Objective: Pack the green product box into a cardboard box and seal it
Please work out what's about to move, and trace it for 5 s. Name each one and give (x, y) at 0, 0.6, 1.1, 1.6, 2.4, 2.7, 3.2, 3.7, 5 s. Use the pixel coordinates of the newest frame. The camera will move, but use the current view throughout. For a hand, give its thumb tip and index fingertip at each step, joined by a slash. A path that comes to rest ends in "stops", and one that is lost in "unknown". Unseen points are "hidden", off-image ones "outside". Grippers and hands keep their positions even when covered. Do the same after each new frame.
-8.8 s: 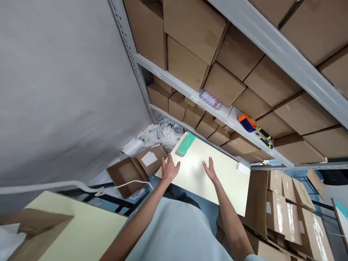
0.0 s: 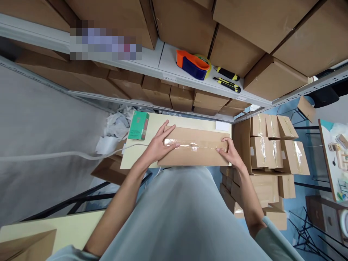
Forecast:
long brown cardboard box: (195, 147) (192, 147) (192, 148) (166, 165) stops
orange and blue tape dispenser: (193, 65) (193, 65) (193, 65) (193, 65) (187, 62) (186, 98) (213, 155) (166, 180) (183, 194)
left hand: (180, 143)/(175, 126) (178, 143)/(176, 125) (174, 145)/(176, 126) (177, 120)/(185, 99) (166, 114)/(167, 98) (171, 136)/(170, 128) (171, 196)/(182, 197) unknown
right hand: (217, 149)/(222, 142) (219, 149)/(222, 142) (218, 148)/(220, 142) (223, 120)/(222, 108) (191, 75)/(194, 70) (185, 118)/(185, 108) (188, 203)/(180, 170) (190, 176)/(186, 181) (206, 182)/(219, 195)

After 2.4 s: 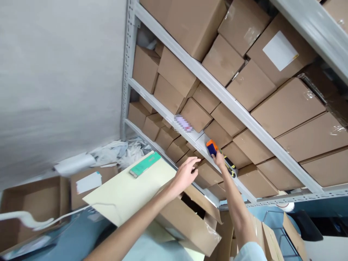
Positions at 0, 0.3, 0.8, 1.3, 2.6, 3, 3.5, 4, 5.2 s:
orange and blue tape dispenser: (212, 148) (212, 167) (226, 199) (205, 200) (213, 211) (212, 213) (214, 216) (217, 218) (218, 223)
left hand: (195, 170)/(201, 162) (199, 184)/(200, 179) (203, 212)/(212, 212) (182, 210)/(190, 196) (193, 186)/(201, 178) (208, 183)/(211, 185) (210, 191)/(213, 184) (210, 188)/(216, 187) (210, 204)/(219, 195)
right hand: (212, 155)/(214, 153) (210, 177)/(209, 172) (213, 218)/(203, 205) (207, 212)/(204, 215) (222, 212)/(223, 234) (219, 211)/(222, 233) (223, 216)/(224, 236) (226, 218)/(226, 237) (226, 221)/(225, 235)

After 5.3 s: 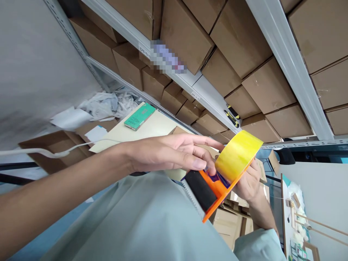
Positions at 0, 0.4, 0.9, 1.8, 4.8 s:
orange and blue tape dispenser: (223, 175) (224, 166) (224, 163) (207, 166) (195, 184)
left hand: (211, 168)/(224, 149) (222, 156)/(225, 140) (208, 154)/(209, 126) unknown
right hand: (228, 171)/(227, 179) (228, 167)/(227, 174) (225, 165)/(224, 176) (206, 173)/(204, 170) (190, 200)/(192, 198)

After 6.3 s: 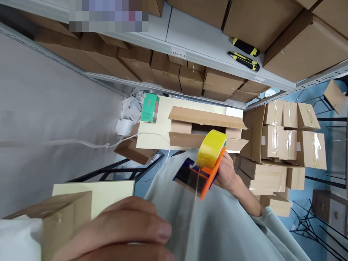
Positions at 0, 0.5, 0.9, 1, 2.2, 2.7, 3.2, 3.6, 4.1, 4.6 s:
long brown cardboard box: (207, 130) (207, 130) (207, 130) (207, 130) (205, 128) (205, 128) (203, 129) (197, 127) (193, 126) (197, 127)
orange and blue tape dispenser: (204, 165) (214, 159) (208, 154) (213, 150) (203, 126) (202, 128) (244, 134) (270, 135) (251, 131) (263, 129)
right hand: (201, 172)/(207, 172) (214, 161)/(216, 164) (212, 163)/(213, 164) (213, 163)/(217, 162) (188, 136)/(204, 134) (193, 139)/(208, 137) (251, 142)/(260, 143) (301, 122)/(285, 136) (257, 118)/(263, 123) (261, 133)/(264, 132)

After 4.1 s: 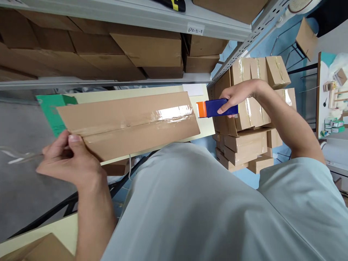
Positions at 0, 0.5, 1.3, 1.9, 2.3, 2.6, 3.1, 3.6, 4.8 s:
long brown cardboard box: (133, 125) (144, 124) (146, 124) (146, 124) (139, 124) (138, 124) (135, 122) (150, 119) (140, 122)
orange and blue tape dispenser: (216, 108) (230, 102) outside outside stops
left hand: (80, 140)/(67, 131) (85, 137)/(42, 127) unknown
right hand: (212, 92)/(224, 95) (224, 109)/(228, 107) outside (119, 23)/outside (202, 112)/(198, 112) (196, 112)/(192, 118) (195, 110)/(191, 115) (198, 107)/(197, 109) (170, 136)/(177, 129)

